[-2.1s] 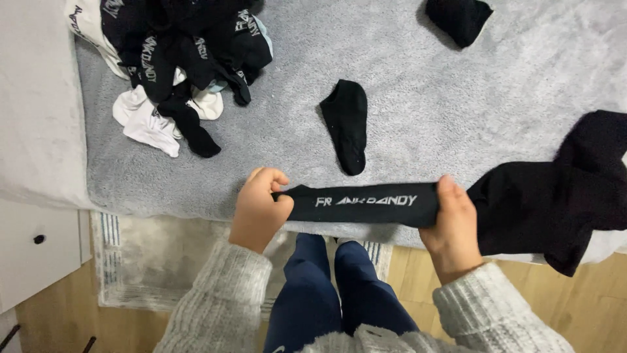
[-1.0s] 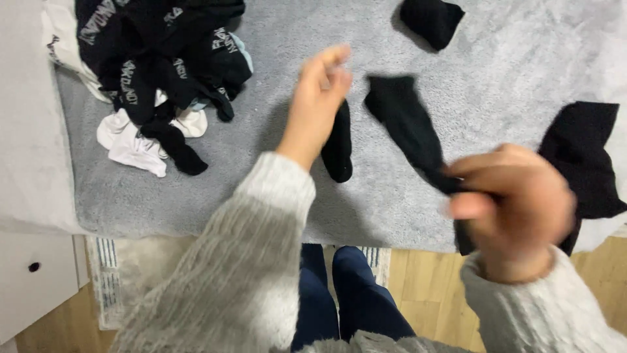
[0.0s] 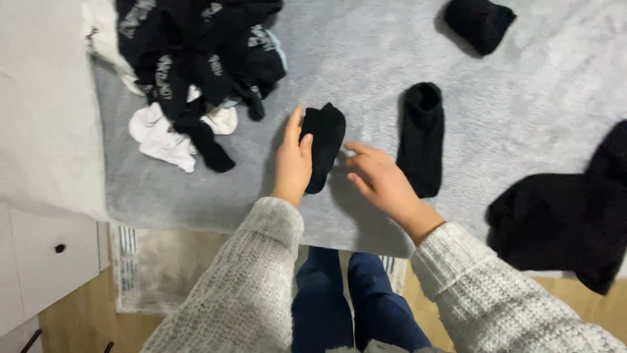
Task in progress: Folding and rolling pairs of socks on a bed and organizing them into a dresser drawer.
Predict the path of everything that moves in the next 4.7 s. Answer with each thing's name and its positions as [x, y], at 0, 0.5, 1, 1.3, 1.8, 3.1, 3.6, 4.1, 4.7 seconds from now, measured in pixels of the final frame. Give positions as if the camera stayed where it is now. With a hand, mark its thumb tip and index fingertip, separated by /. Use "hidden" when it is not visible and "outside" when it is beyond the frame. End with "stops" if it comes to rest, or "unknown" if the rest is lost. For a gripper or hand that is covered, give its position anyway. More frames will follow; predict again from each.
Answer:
small black ankle sock: [323, 143] [308, 148] stops
small black ankle sock: [206, 143] [209, 138] [322, 180] [344, 193] [355, 195] [368, 246] [373, 216] [350, 216] [367, 206]
left hand: [306, 134]/[296, 106] [224, 144]/[226, 145] [298, 208]/[307, 181] [328, 221]/[341, 185] [359, 229]/[358, 192] [345, 224]/[358, 211] [331, 247]/[336, 237] [276, 203]/[280, 200] [329, 226]/[317, 205]
right hand: [347, 176]/[346, 166] [331, 165]/[331, 162] [362, 153]/[371, 147] [381, 175]/[379, 170] [390, 229]/[383, 217] [393, 192]/[390, 191] [398, 166]/[400, 178] [437, 152]/[423, 164] [420, 153]/[406, 159]

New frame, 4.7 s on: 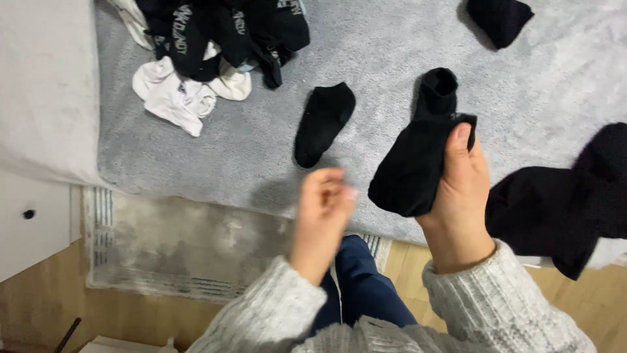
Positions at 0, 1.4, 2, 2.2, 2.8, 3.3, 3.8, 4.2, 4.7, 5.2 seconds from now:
small black ankle sock: [323, 123] [315, 131] [333, 141] [332, 136] [330, 133] [321, 139] [332, 151] [361, 136] [357, 157] [376, 181]
small black ankle sock: [413, 167] [327, 125] [334, 138] [333, 134] [330, 134] [321, 139] [333, 151] [361, 136] [356, 156] [374, 181]
left hand: [353, 194]/[340, 174] [314, 162]/[303, 169] [322, 192]/[329, 162] [328, 164]/[319, 149] [320, 148]/[314, 150] [330, 143]/[323, 146] [330, 147]/[323, 134] [352, 150]/[340, 129] [324, 143]/[327, 135] [357, 142]/[356, 151]
right hand: [465, 121]/[447, 128] [334, 166]/[316, 162] [346, 175]/[338, 169] [343, 158]/[349, 156] [335, 167]/[328, 157] [334, 141]/[334, 137] [341, 139]/[343, 145] [367, 155]/[371, 150] [391, 174]/[386, 173] [406, 169]/[409, 162]

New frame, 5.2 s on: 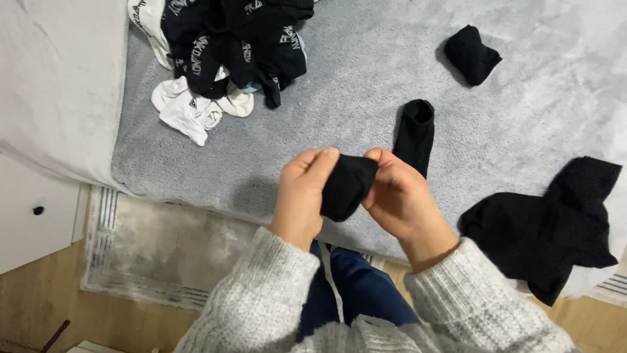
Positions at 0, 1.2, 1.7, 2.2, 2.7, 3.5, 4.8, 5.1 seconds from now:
small black ankle sock: [346, 185] [321, 191] [219, 191] [163, 248] outside outside outside outside
small black ankle sock: [346, 185] [321, 191] [219, 191] [163, 248] outside outside outside outside
left hand: [334, 152]/[333, 160] [286, 157]/[290, 156] [174, 156]/[201, 157] [140, 249]/[141, 246] outside outside outside outside
right hand: [371, 176]/[373, 170] [345, 153]/[343, 145] [234, 179]/[231, 142] [166, 237]/[152, 208] outside outside outside outside

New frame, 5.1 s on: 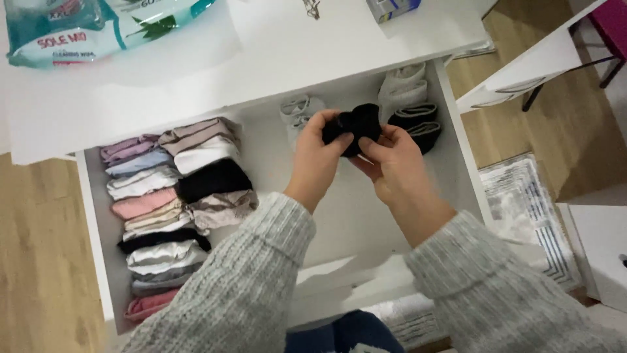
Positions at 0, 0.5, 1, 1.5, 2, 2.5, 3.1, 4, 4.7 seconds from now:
small black ankle sock: [353, 128] [350, 103] [352, 106] [360, 101] stops
small black ankle sock: [353, 128] [350, 103] [352, 106] [360, 101] stops
row of rolled white socks: [299, 116] [299, 116] [299, 116] [299, 116] [299, 109] [318, 130] [329, 125] [326, 136] [326, 136]
left hand: [351, 134]/[343, 114] [329, 107]/[335, 91] [333, 131]/[347, 114] [342, 134]/[353, 111] [340, 134]/[352, 116] [304, 122]/[270, 119] [321, 120]/[296, 109] [462, 241]/[470, 186] outside
right hand: [356, 137]/[372, 123] [358, 104]/[378, 104] [366, 104]/[382, 100] [357, 104]/[371, 100] [357, 129]/[371, 102] [361, 130]/[371, 107] [360, 134]/[369, 108] [459, 205]/[470, 184] outside

